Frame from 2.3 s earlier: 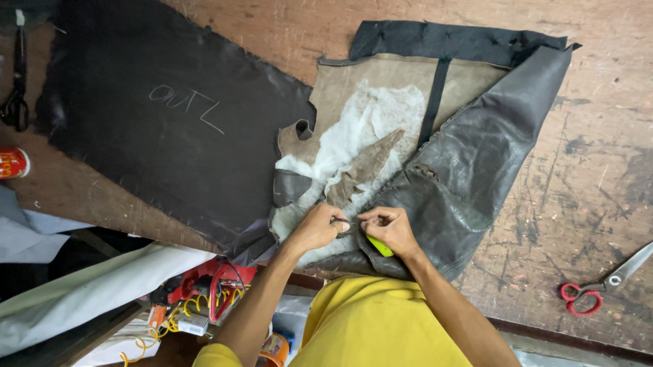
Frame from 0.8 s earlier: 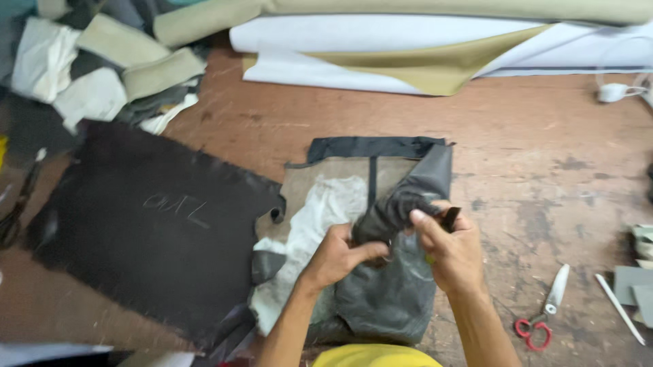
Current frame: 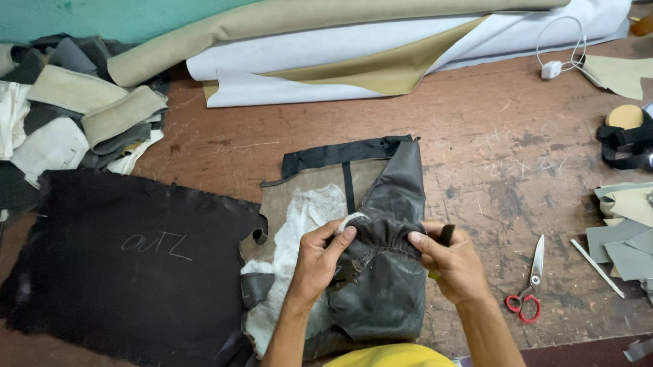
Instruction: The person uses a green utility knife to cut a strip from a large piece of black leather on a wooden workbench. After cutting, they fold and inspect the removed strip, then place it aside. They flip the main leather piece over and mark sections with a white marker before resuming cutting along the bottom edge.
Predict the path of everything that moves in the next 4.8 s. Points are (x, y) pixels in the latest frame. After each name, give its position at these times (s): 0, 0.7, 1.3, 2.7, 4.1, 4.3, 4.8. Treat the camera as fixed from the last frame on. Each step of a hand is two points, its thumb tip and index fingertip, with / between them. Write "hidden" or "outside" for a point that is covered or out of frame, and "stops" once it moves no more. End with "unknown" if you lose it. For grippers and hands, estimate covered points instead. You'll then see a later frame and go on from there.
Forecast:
curved gathered black leather strip: (380, 236) (378, 251) (383, 260) (483, 229) (413, 259) (403, 267) (398, 276)
green utility knife: (441, 253) (427, 259) (429, 255) (546, 248) (483, 280) (475, 282) (473, 300)
small white padding scrap: (351, 219) (353, 236) (371, 235) hidden (169, 338) stops
left hand: (354, 230)/(362, 221) (364, 245)/(366, 238) (374, 249)/(373, 239) (193, 287)/(159, 269) (363, 283)/(358, 266) (357, 290)/(352, 290) (347, 309)/(346, 299)
right hand: (414, 237)/(411, 233) (402, 249)/(396, 248) (397, 252)/(395, 246) (501, 234)/(506, 222) (465, 263)/(465, 260) (455, 266)/(455, 262) (452, 284)/(454, 276)

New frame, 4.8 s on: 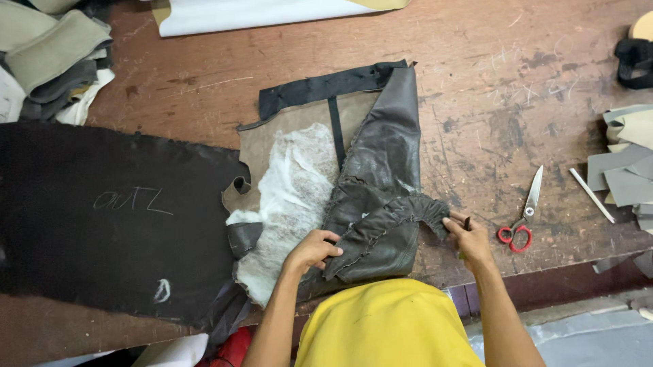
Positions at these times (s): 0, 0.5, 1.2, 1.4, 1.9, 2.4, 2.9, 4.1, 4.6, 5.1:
curved gathered black leather strip: (391, 216) (388, 217) (391, 216) (392, 215) (402, 212) (431, 224) (423, 228) (407, 250) (406, 253) (407, 245)
green utility knife: (464, 234) (460, 244) (460, 245) (459, 245) (461, 245) (486, 248) hidden (437, 233) (439, 234) (450, 231)
left hand: (340, 251)/(339, 241) (343, 262)/(339, 241) (349, 262)/(345, 248) (352, 260)/(344, 248) (364, 247)/(358, 225) (422, 218)/(424, 210) (411, 235)/(415, 220) (399, 235)/(400, 224) (391, 241)/(394, 234) (303, 295)/(311, 278)
right hand: (445, 221)/(447, 212) (440, 232)/(443, 219) (439, 233)/(443, 219) (439, 233)/(443, 219) (440, 231)/(445, 213) (466, 224)/(460, 216) (428, 239)/(426, 218) (413, 243)/(406, 239) (409, 244)/(405, 240) (419, 241)/(413, 235)

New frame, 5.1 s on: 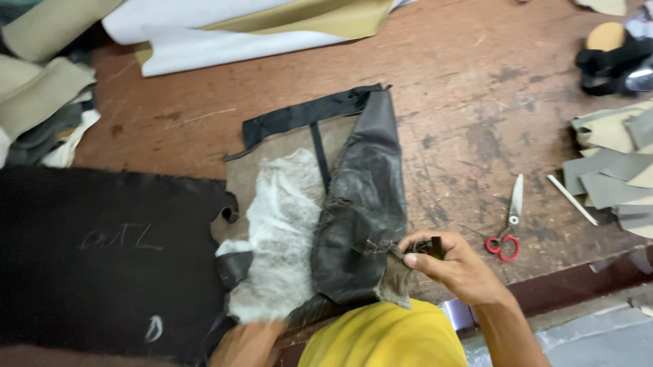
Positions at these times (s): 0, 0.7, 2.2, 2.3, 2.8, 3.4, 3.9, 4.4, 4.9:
curved gathered black leather strip: (395, 265) (392, 278) (394, 289) (393, 289) (394, 290) (395, 287) (401, 287) (389, 282) (400, 287)
green utility knife: (436, 248) (435, 267) (446, 258) (446, 258) (439, 260) stops
left hand: (296, 324)/(303, 305) (381, 272)/(378, 262) (378, 273)/(376, 262) (375, 270)/(374, 256) (381, 270)/(377, 261) (380, 267)/(376, 257) (386, 279)/(382, 265) (356, 270)/(354, 261) (282, 347)/(284, 338)
right hand: (407, 260)/(400, 254) (398, 273)/(396, 264) (412, 276)/(402, 270) (410, 273)/(401, 268) (405, 281)/(403, 276) (403, 276)/(401, 271) (402, 274)/(398, 269) (401, 270)/(398, 268) (407, 277)/(401, 273)

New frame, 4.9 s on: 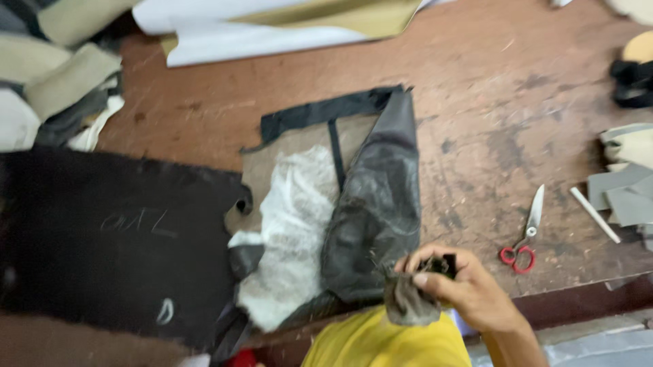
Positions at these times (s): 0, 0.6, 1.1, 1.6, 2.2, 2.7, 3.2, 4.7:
curved gathered black leather strip: (410, 292) (406, 304) (385, 309) (383, 292) (377, 288) (394, 294) (387, 294) (395, 268)
green utility knife: (448, 265) (454, 273) (423, 275) (411, 271) (429, 268) (447, 275) hidden (445, 270)
left hand: (286, 340)/(289, 333) (381, 298)/(388, 274) (354, 292)/(351, 284) (358, 300)/(352, 298) (319, 329)/(311, 308) (382, 280)/(378, 269) (376, 278)/(377, 272) (388, 271)/(385, 264)
right hand: (419, 282)/(412, 277) (418, 290)/(412, 280) (386, 294)/(380, 286) (385, 292)/(383, 290) (394, 277)/(383, 272) (405, 282)/(399, 264) (403, 282)/(396, 266) (408, 270)/(400, 262)

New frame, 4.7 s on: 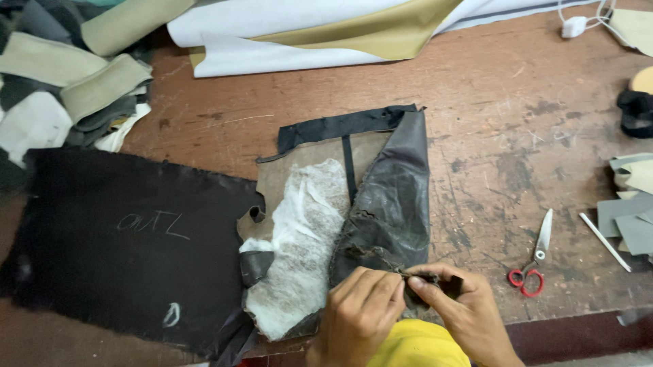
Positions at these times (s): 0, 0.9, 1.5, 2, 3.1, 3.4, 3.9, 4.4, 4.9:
curved gathered black leather strip: (406, 280) (392, 278) (438, 209) (438, 209) (449, 205) (488, 228) (550, 227) (498, 197) (493, 198)
green utility knife: (454, 286) (463, 282) hidden hidden (558, 277) (566, 274) (580, 267) stops
left hand: (400, 283)/(397, 275) (320, 311)/(314, 310) (306, 345)/(304, 323) (337, 332)/(336, 307) (440, 231)/(445, 215) (492, 245)/(503, 236) (497, 256)/(493, 243) (474, 193)/(461, 178) (447, 171)/(444, 169)
right hand: (417, 285)/(409, 276) (431, 277)/(426, 267) (558, 281)/(579, 249) (534, 358)/(552, 305) (558, 263)/(563, 246) (549, 254)/(558, 223) (541, 221)/(537, 215) (511, 189)/(513, 181) (523, 189)/(529, 185)

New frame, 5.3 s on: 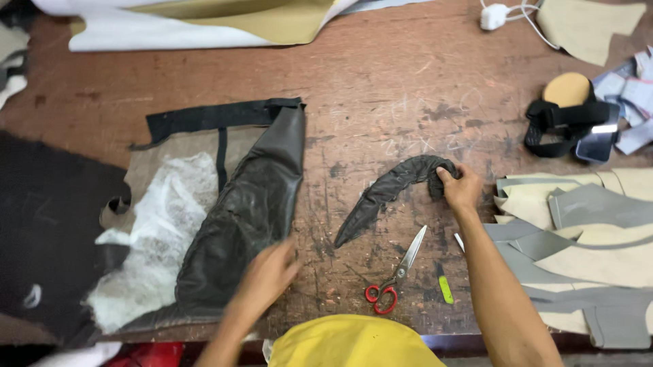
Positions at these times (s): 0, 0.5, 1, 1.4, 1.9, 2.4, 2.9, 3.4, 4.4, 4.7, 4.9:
large black leather piece with white padding: (207, 217) (207, 217) (207, 217) (207, 217) (207, 217) (207, 217) (207, 217) (207, 217) (207, 227) (230, 233) (235, 226)
curved gathered black leather strip: (391, 183) (388, 191) (398, 189) (413, 190) (414, 196) (412, 198) (406, 194) (395, 211) stops
left hand: (297, 264)/(290, 241) (399, 233)/(403, 201) (402, 223)/(412, 195) (393, 195)/(400, 177) (413, 191)/(401, 191) (406, 192)/(393, 175) (414, 246)/(406, 205) (291, 283)/(276, 251) (246, 271)/(255, 254) (297, 320)/(307, 306) (270, 276)/(278, 270)
right hand: (438, 167)/(449, 164) (438, 190)/(446, 171) (424, 203)/(422, 182) (445, 200)/(441, 184) (446, 204)/(445, 192) (441, 208)/(442, 185) (427, 212)/(428, 181) (389, 290)/(408, 269) (383, 264)/(384, 240) (338, 263)/(313, 258) (339, 268)/(339, 252)

